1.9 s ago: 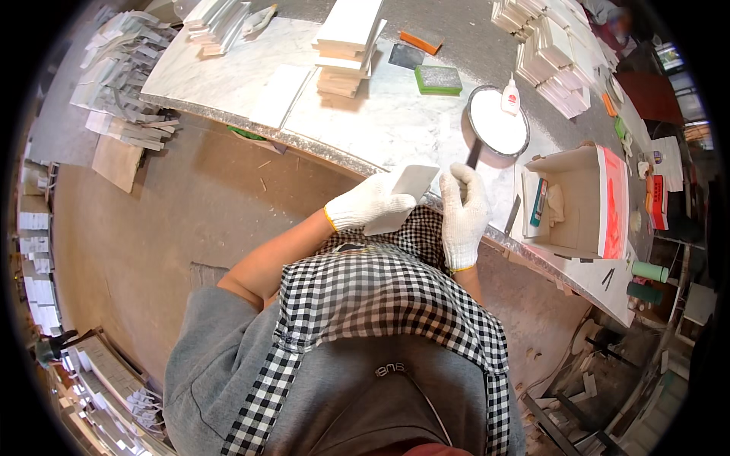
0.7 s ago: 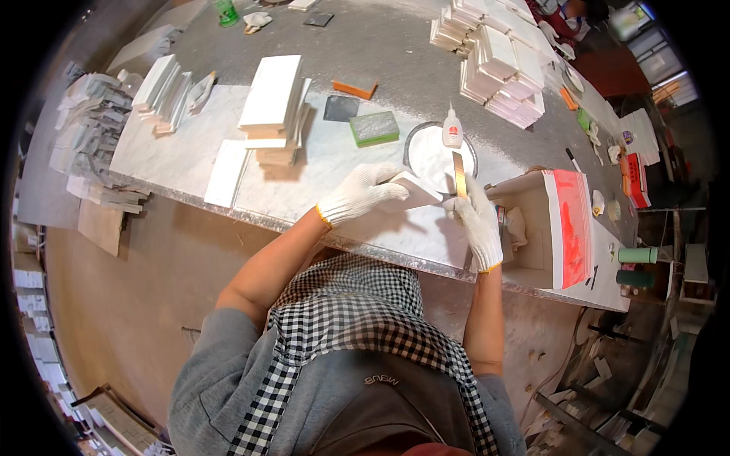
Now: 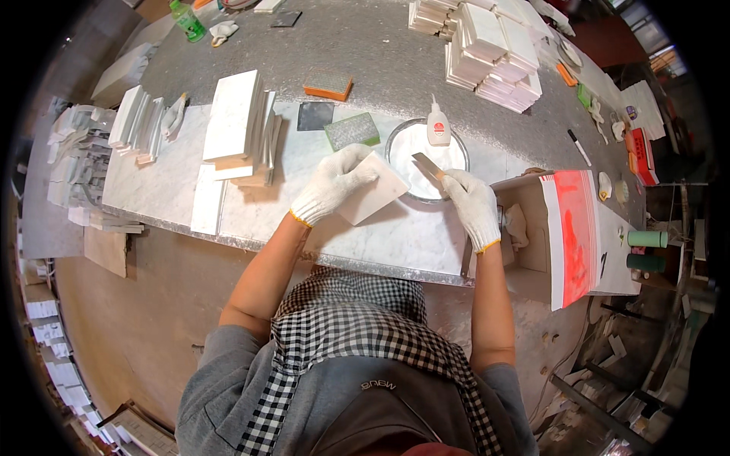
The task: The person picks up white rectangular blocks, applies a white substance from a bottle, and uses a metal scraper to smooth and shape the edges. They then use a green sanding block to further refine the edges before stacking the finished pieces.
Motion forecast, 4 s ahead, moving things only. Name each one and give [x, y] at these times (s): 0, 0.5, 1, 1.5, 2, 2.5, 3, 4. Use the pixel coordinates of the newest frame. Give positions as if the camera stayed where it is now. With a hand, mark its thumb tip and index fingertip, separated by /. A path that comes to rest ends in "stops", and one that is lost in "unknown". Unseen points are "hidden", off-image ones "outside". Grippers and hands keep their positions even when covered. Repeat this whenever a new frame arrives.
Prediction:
white rectangular marble tile: [372, 190] [372, 192] [394, 186] [404, 185] [406, 186] stops
left hand: [374, 172]/[374, 158] [378, 175]/[375, 164] [399, 173]/[402, 162] [413, 169]/[416, 156] [416, 170]/[419, 156] [414, 172]/[418, 160] [417, 171]/[418, 158] [415, 180]/[418, 168]

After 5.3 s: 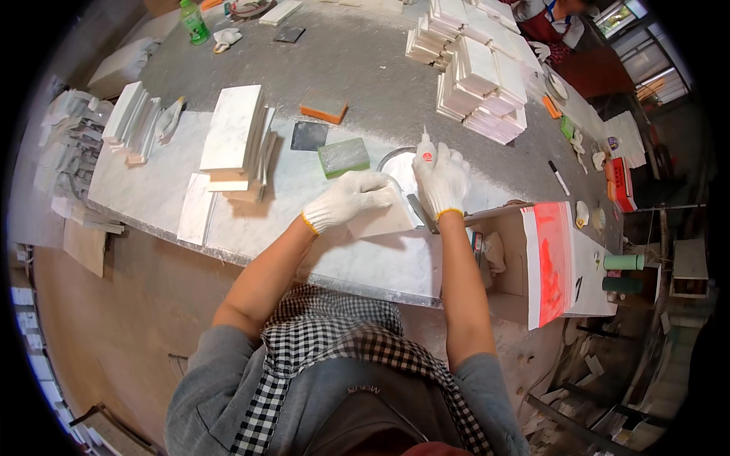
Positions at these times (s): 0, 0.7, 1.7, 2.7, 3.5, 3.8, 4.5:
small white glue bottle with red label: [427, 153] [434, 204] [431, 212] stops
right hand: [419, 161]/[439, 152] [437, 213]/[437, 199] [431, 216]/[433, 207] stops

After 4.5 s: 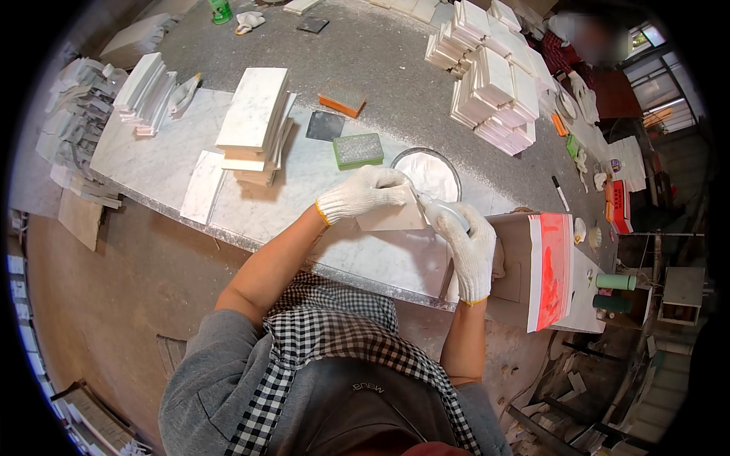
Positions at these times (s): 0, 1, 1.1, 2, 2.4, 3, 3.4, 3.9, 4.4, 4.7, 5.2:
thin metal scraper blade: [427, 211] [427, 211] [427, 211] [427, 211] [434, 211] [436, 204] [448, 197] [445, 197] [449, 197] [448, 197] [461, 212]
small white glue bottle with red label: [444, 213] [451, 207] [452, 203] [440, 160] stops
left hand: [403, 201]/[405, 194] [402, 199]/[403, 190] [402, 199]/[403, 190] [397, 195]/[400, 189] [399, 200]/[402, 192] [397, 196]/[398, 190] [405, 193]/[405, 188] [408, 193]/[408, 188] [407, 193]/[407, 188] [406, 191]/[407, 188] [413, 180]/[410, 187]
right hand: [442, 217]/[442, 210] [450, 209]/[448, 202] [450, 205]/[449, 200] [444, 202]/[453, 193] [438, 221]/[442, 214] [443, 212]/[439, 210] [451, 211]/[444, 207] [449, 213]/[443, 206] [451, 212]/[446, 205] [450, 214]/[446, 209] [456, 221]/[455, 216]

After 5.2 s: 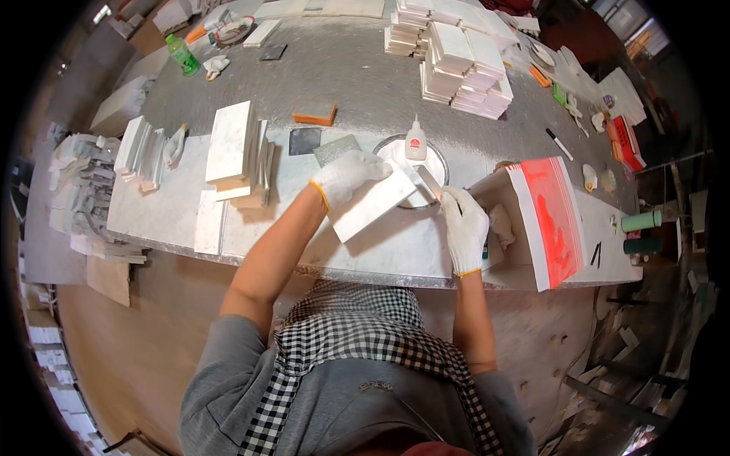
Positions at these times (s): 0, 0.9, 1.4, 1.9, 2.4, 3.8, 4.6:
white rectangular marble tile: [371, 203] [357, 224] [278, 244] [259, 259] [264, 256] [299, 239] [298, 240]
thin metal scraper blade: [431, 184] [433, 205] [402, 229] [379, 224] [323, 267] [358, 189] [375, 218]
left hand: [391, 168]/[393, 175] [374, 218]/[367, 196] [294, 222]/[288, 219] [266, 235]/[263, 234] [272, 232]/[269, 231] [319, 227]/[313, 218] [335, 217]/[330, 202]
right hand: [446, 197]/[445, 192] [443, 218]/[446, 213] [411, 237]/[415, 234] [390, 237]/[393, 234] [335, 274]/[333, 264] [374, 207]/[372, 202] [393, 233]/[390, 224]

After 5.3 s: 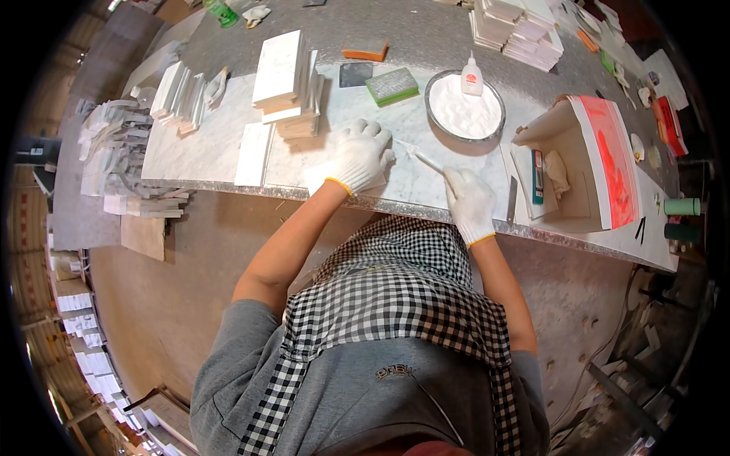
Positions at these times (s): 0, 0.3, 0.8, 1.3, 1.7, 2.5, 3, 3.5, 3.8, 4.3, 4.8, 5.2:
thin metal scraper blade: [431, 164] [421, 173] [429, 168] [416, 159] [417, 158] [422, 158] [411, 159] [420, 140] [401, 145] [426, 166] [410, 176] [435, 151]
left hand: [390, 156]/[386, 140] [388, 155]/[385, 139] [390, 156]/[384, 137] [404, 171]/[395, 144] [394, 157]/[387, 136] [400, 179]/[396, 150] [396, 170]/[393, 143] [385, 175]/[381, 158] [386, 182]/[381, 166] [394, 184]/[388, 158] [395, 182]/[391, 154] [368, 176]/[351, 141]
right hand: [449, 181]/[447, 174] [442, 186]/[440, 180] [444, 183]/[442, 173] [425, 168]/[423, 156] [429, 164]/[420, 154] [430, 169]/[430, 162] [419, 166]/[415, 156] [430, 156]/[427, 142] [425, 156]/[421, 150] [439, 181]/[438, 171] [419, 185]/[413, 174] [450, 165]/[446, 155]

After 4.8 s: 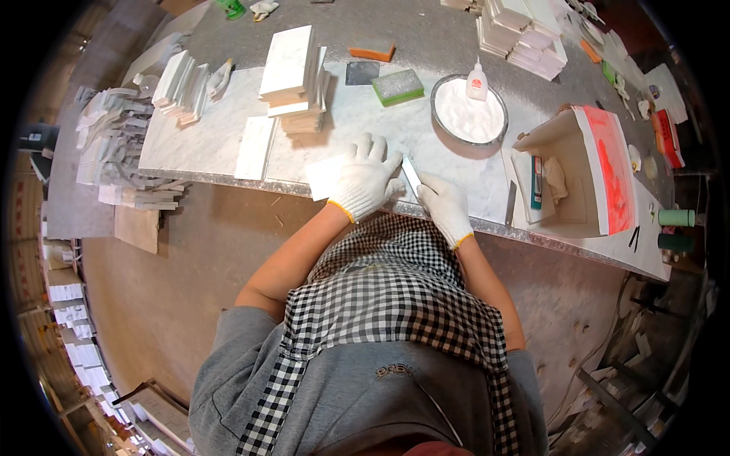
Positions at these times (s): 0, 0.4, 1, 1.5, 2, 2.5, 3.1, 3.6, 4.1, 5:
white rectangular marble tile: [346, 177] [346, 170] [351, 175] [361, 176] [361, 179] [359, 180] [359, 181] [359, 179] [357, 178] [359, 169]
thin metal scraper blade: [412, 177] [439, 153] [422, 163] [404, 163] [395, 164] [393, 162] [390, 158] [392, 162] [387, 155] [394, 171]
left hand: [397, 182]/[394, 154] [370, 175]/[354, 140] [368, 199]/[363, 156] [381, 205]/[370, 157] [383, 209]/[373, 156] [382, 211]/[374, 155] [383, 211]/[377, 156] [382, 211]/[375, 156] [382, 210]/[375, 158] [350, 195]/[381, 155]
right hand: [420, 186]/[415, 175] [453, 168]/[448, 158] [435, 180]/[437, 179] [413, 181]/[417, 182] [403, 182]/[403, 188] [398, 183]/[403, 189] [397, 180]/[399, 183] [400, 185]/[401, 189] [394, 181]/[397, 184] [414, 185]/[414, 185]

